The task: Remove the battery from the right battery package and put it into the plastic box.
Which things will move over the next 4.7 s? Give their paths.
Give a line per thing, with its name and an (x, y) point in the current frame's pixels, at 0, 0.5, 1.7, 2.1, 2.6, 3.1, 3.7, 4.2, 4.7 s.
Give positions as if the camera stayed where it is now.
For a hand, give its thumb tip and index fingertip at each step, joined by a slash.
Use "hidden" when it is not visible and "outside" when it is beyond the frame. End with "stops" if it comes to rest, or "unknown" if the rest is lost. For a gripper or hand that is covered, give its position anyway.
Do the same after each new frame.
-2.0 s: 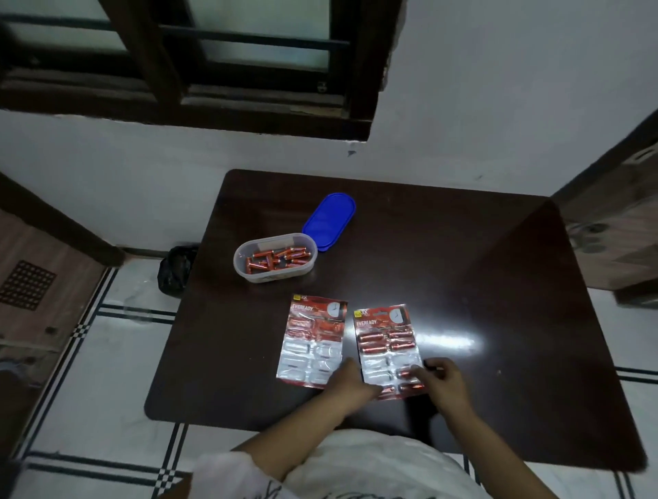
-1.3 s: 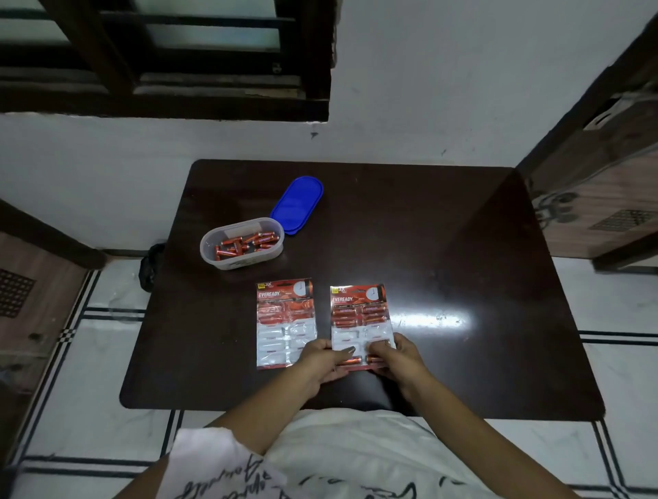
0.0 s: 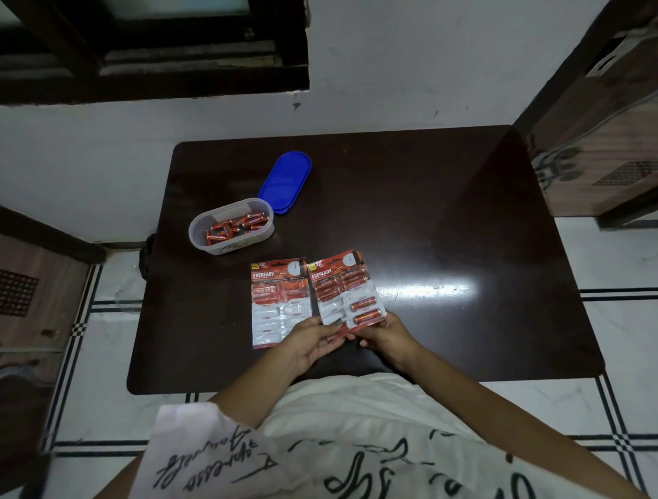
bunch of red AA batteries: (365, 311) (365, 305) (355, 312) (360, 312) (357, 316) (355, 313) (359, 318) (352, 320) (347, 318)
left hand: (342, 327)/(343, 319) (341, 323)/(340, 310) (334, 332)/(341, 318) (334, 325)/(343, 315) (341, 318)/(345, 310) (344, 314)/(342, 301) (344, 312)/(352, 310) (331, 318)/(336, 312) (341, 324)/(343, 317)
right hand: (350, 331)/(348, 319) (376, 308)/(364, 299) (357, 304)/(351, 310) (362, 306)/(356, 312) (359, 308)/(354, 315) (360, 304)/(354, 312) (362, 302)/(357, 309) (356, 312)/(354, 315) (351, 310)/(353, 316)

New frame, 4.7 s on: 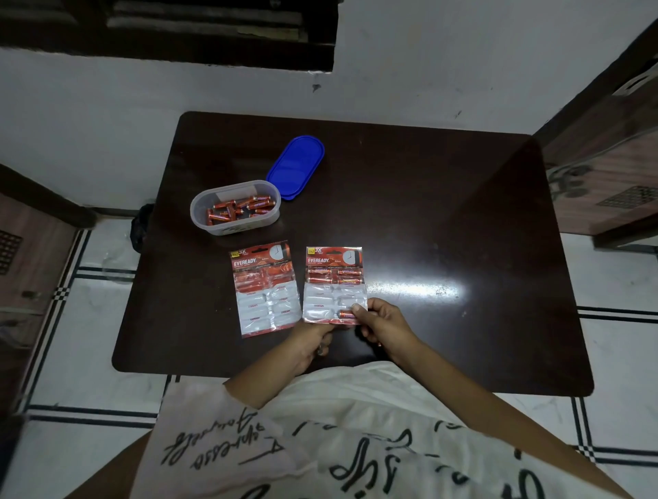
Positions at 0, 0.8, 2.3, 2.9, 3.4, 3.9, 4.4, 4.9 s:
bunch of red AA batteries: (347, 315) (350, 313) (353, 313) (351, 316) (349, 316) (302, 297) (248, 253) (217, 203)
bunch of red AA batteries: (334, 277) (344, 273) (332, 276) (322, 284) (322, 285) (340, 276) hidden hidden
left hand: (340, 321)/(342, 313) (334, 318)/(334, 312) (340, 319)/(341, 318) (344, 318)/(340, 294) (343, 314)/(342, 302) (290, 283)/(298, 295) (253, 237)/(255, 234) (217, 193)/(221, 195)
right hand: (352, 308)/(354, 314) (354, 305)/(360, 312) (362, 302)/(360, 315) (360, 302)/(360, 315) (358, 305)/(359, 318) (368, 303)/(373, 313) (322, 258)/(314, 245) (249, 193)/(245, 189)

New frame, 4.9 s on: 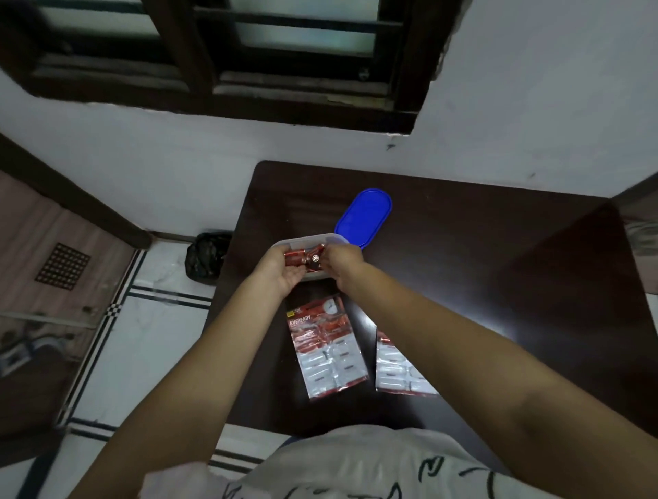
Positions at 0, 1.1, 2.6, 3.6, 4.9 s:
red and white Eveready battery package: (399, 368) (412, 352) (414, 370) (410, 365) (409, 365)
bunch of red AA batteries: hidden (408, 335) (408, 355) (407, 352) (405, 350)
left hand: (297, 248)/(302, 250) (413, 333)/(402, 332) (408, 353)/(406, 350) (408, 363)/(398, 357) (392, 347)/(402, 356)
right hand: (325, 248)/(320, 242) (422, 333)/(423, 329) (415, 358)/(418, 342) (419, 365)/(416, 345) (418, 363)/(414, 347)

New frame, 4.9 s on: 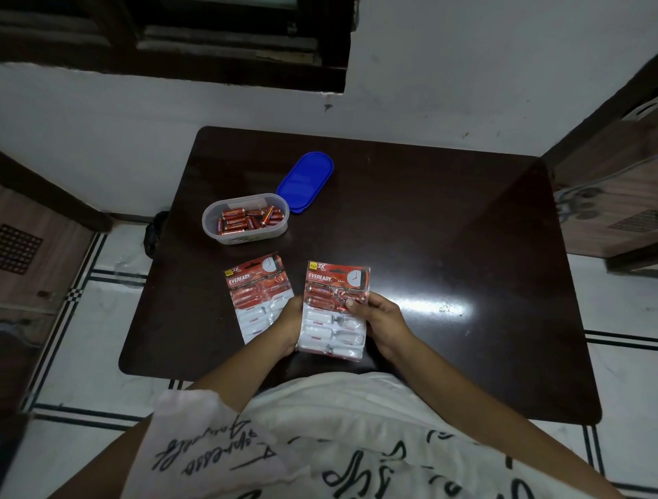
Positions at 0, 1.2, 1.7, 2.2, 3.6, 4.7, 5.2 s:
left hand: (323, 296)/(333, 304) (322, 307)/(323, 316) (314, 298)/(317, 308) (315, 291)/(324, 302) (326, 271)/(333, 292) (330, 279)/(331, 296) (328, 272)/(336, 293)
right hand: (345, 308)/(345, 296) (350, 309)/(345, 304) (347, 303)/(343, 301) (352, 297)/(347, 296) (355, 280)/(352, 275) (343, 294)/(335, 301) unknown

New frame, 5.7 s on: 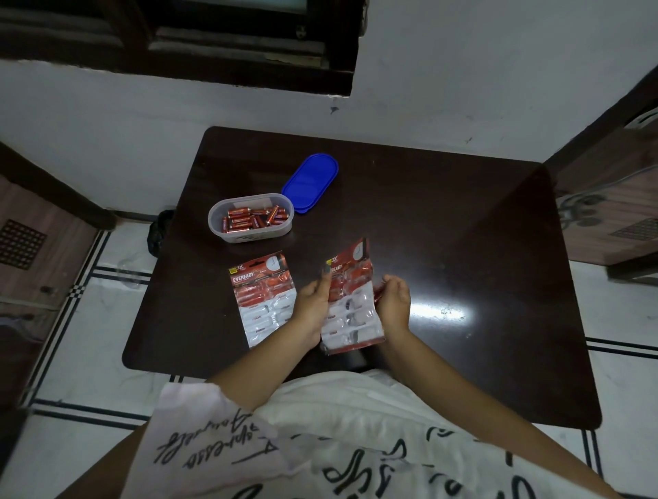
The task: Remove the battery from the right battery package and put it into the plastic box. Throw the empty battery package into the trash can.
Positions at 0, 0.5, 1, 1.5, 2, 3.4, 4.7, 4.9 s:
red and white Eveready battery package: (351, 297) (344, 300) (337, 303) (350, 301) (341, 302) (319, 325) (325, 293) (271, 309)
red and white Eveready battery package: (265, 297) (265, 297) (265, 297) (265, 297) (265, 297) (265, 297) (261, 303) (239, 303)
bunch of red AA batteries: (378, 292) hidden hidden hidden (377, 295) (247, 217) hidden hidden
left hand: (329, 266)/(341, 284) (333, 265)/(327, 286) (322, 269)/(315, 296) (326, 265)/(326, 296) (310, 267)/(318, 295) (231, 221)/(237, 211) (254, 320)/(238, 297) (253, 323)/(240, 304)
right hand: (382, 282)/(378, 278) (347, 290)/(336, 292) (342, 297)/(328, 302) (355, 291)/(354, 302) (357, 290)/(359, 287) (259, 213)/(257, 211) (323, 311)/(341, 300) (269, 320)/(290, 302)

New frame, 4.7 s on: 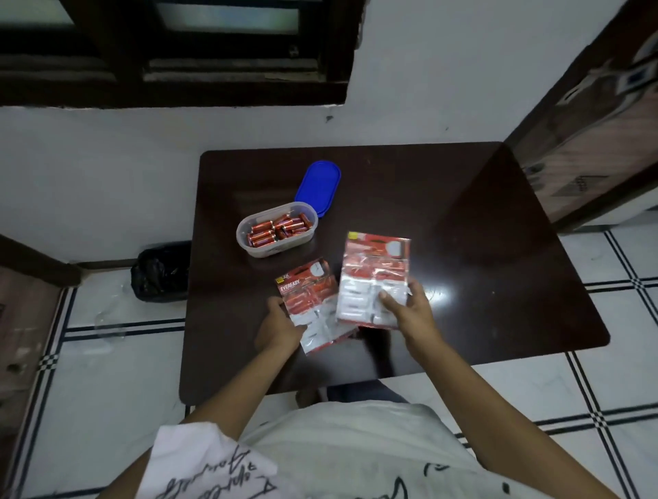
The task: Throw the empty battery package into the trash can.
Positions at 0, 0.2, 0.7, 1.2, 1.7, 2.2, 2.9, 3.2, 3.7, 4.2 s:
red and white Eveready battery package: (373, 281) (323, 308) (323, 310) (268, 305) (114, 319) (79, 273) (171, 284) (175, 284) (175, 284) hidden
red and white Eveready battery package: (315, 305) (294, 309) (319, 312) (264, 306) (80, 319) (15, 265) (142, 273) (139, 269) hidden hidden
left hand: (309, 323)/(287, 306) (310, 326)/(291, 311) (308, 317)/(296, 320) (264, 302)/(257, 301) (85, 322)/(88, 319) outside (131, 285)/(130, 282) (133, 282)/(132, 279) (71, 269)/(70, 266) (108, 282)/(114, 280)
right hand: (380, 296)/(391, 282) (331, 317)/(342, 297) (328, 318)/(342, 306) (280, 311)/(277, 296) (141, 328)/(137, 320) (57, 290)/(70, 284) (167, 281)/(165, 283) (163, 285)/(161, 285) (101, 259)/(97, 261) (138, 263)/(137, 265)

